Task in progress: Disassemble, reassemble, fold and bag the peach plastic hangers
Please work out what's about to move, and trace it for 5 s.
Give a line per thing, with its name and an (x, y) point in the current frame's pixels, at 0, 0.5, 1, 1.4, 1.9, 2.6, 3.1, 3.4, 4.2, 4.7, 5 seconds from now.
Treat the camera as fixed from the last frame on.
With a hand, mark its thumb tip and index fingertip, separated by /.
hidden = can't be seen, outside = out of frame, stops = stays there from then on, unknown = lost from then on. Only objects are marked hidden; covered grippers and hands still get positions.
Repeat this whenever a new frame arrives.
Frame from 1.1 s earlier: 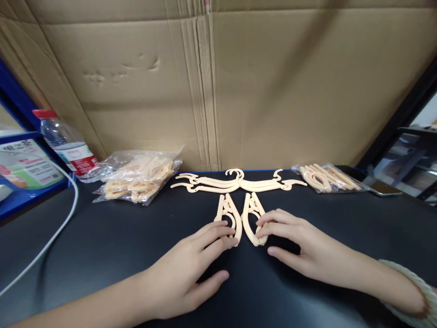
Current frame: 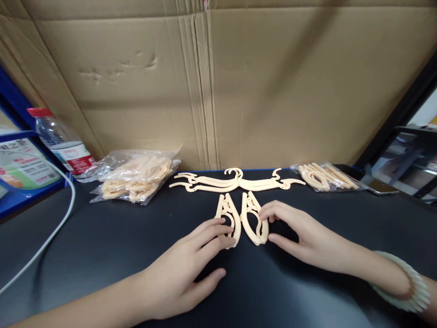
peach plastic folding hanger: (238, 184) (238, 184) (240, 184) (242, 185) (240, 183) (250, 169) (232, 182) (234, 185) (233, 183) (236, 197) (238, 235)
left hand: (218, 269)/(239, 248) (203, 235)/(217, 219) (203, 236)/(218, 218) (202, 235)/(216, 216) (200, 225)/(208, 208) (195, 212)/(185, 185) (201, 215)/(207, 201) (204, 215)/(208, 214) (204, 214)/(208, 220) (202, 210)/(198, 215) (208, 215)/(203, 220)
right hand: (272, 234)/(263, 226) (289, 191)/(280, 182) (282, 195)/(272, 189) (280, 195)/(277, 198) (280, 191)/(279, 192) (289, 189)/(281, 185) (283, 200)/(270, 193) (289, 195)/(281, 192) (283, 199)/(279, 190) (290, 193)/(280, 183) (284, 196)/(282, 186)

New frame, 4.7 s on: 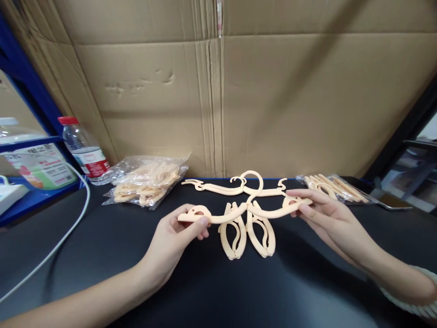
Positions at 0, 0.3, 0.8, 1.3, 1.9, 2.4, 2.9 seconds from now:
peach plastic folding hanger: (247, 206) (250, 242) (243, 257) (246, 260) (244, 265) (293, 219) (283, 227)
left hand: (212, 217)/(208, 222) (218, 223)/(213, 227) (233, 242)/(229, 242) (236, 253)/(238, 247) (236, 255)/(237, 244) (227, 260)/(246, 242) (230, 282)/(251, 259)
right hand: (299, 204)/(288, 193) (293, 207)/(291, 197) (274, 273)/(252, 252) (279, 312)/(248, 254) (279, 304)/(250, 272) (291, 206)/(289, 219) (289, 246)/(280, 234)

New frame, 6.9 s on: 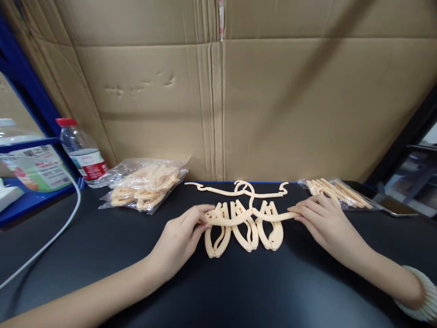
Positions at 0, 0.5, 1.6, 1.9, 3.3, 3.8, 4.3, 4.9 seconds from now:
peach plastic folding hanger: (217, 232) (217, 232) (217, 232) (217, 232) (217, 232) (222, 228) (219, 222) (206, 213)
peach plastic folding hanger: (244, 228) (244, 228) (244, 228) (244, 228) (244, 228) (244, 228) (245, 226) (232, 221)
peach plastic folding hanger: (270, 227) (270, 227) (270, 227) (270, 227) (270, 227) (270, 227) (270, 227) (255, 220)
peach plastic folding hanger: (251, 211) (249, 206) (257, 231) (260, 268) (255, 287) (303, 222) (297, 225) (281, 217)
left hand: (206, 222)/(208, 226) (203, 215)/(214, 209) (212, 214)/(203, 202) (220, 220)/(218, 210) (248, 262)/(251, 237) (225, 246)/(238, 234) (235, 276)/(250, 243) (229, 273)/(235, 227)
right hand: (297, 215)/(291, 213) (303, 213)/(294, 210) (305, 209)/(309, 207) (297, 223)/(304, 223) outside/(261, 287) (300, 208)/(293, 219) (296, 241)/(285, 209) (271, 269)/(257, 223)

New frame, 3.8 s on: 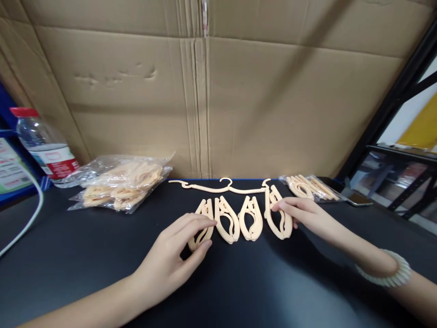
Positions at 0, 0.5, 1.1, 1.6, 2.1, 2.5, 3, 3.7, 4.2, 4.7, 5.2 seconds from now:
peach plastic folding hanger: (203, 222) (200, 217) (186, 209) (182, 205) stops
peach plastic folding hanger: (227, 220) (225, 220) (213, 216) (207, 211) stops
peach plastic folding hanger: (251, 219) (251, 219) (236, 214) (230, 210) stops
peach plastic folding hanger: (278, 213) (272, 216) (255, 209) (251, 208) (258, 218) stops
peach plastic folding hanger: (229, 189) (229, 189) (229, 189) (229, 189) (229, 189) (233, 187) (236, 182) (235, 173) (228, 192) (229, 194) (228, 196)
left hand: (205, 240)/(218, 227) (215, 268)/(229, 236) (210, 266)/(217, 221) (201, 240)/(210, 211) (199, 241)/(217, 233) (199, 241)/(217, 233) (198, 241)/(214, 234) (182, 203)/(176, 188) (185, 214)/(189, 191) (194, 220)/(199, 208) (195, 219)/(197, 211)
right hand: (276, 201)/(271, 212) (272, 231)/(264, 203) (248, 258)/(238, 217) (246, 232)/(237, 205) (266, 197)/(257, 184) (264, 195)/(261, 197) (267, 189)/(267, 193) (275, 185)/(273, 186) (275, 204)/(274, 204) (279, 206)/(272, 201) (295, 202)/(277, 198)

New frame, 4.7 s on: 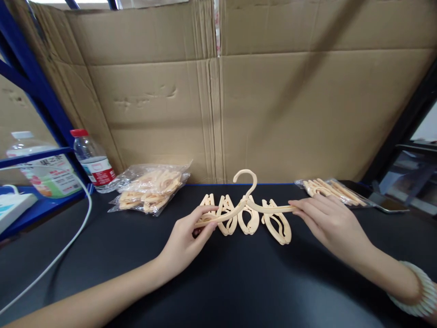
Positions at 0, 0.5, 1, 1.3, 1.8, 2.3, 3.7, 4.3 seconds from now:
peach plastic folding hanger: (247, 199) (246, 200) (243, 199) (249, 216) (252, 262) (251, 259) (294, 213) (296, 218)
left hand: (215, 222)/(218, 211) (215, 221)/(217, 214) (215, 221)/(217, 213) (216, 219)/(212, 211) (238, 238)/(231, 236) (239, 244)/(239, 225) (236, 242)/(239, 228) (233, 256)/(242, 235)
right hand: (297, 210)/(290, 206) (313, 207)/(295, 202) (297, 209)/(290, 196) (295, 208)/(289, 201) (276, 249)/(276, 250) (281, 292)/(254, 253) (295, 206)/(296, 221) (288, 225)/(286, 219)

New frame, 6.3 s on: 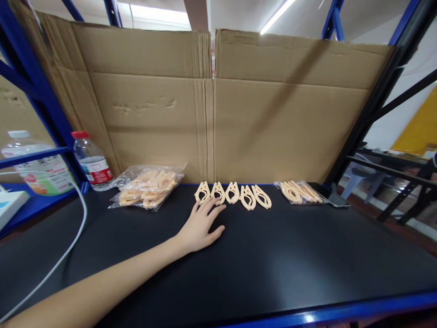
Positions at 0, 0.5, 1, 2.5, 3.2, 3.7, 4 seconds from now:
peach plastic folding hanger: (262, 197) (262, 197) (262, 197) (262, 197) (270, 207) (269, 202) (255, 214)
clear plastic bag: (147, 175) (147, 175) (149, 173) (236, 214) (234, 209) stops
left hand: (221, 225)/(226, 207) (191, 191)/(193, 185) (182, 190)/(186, 182) (220, 233)/(230, 235) (222, 234)/(234, 231) (222, 234)/(234, 230) (222, 235)/(235, 228)

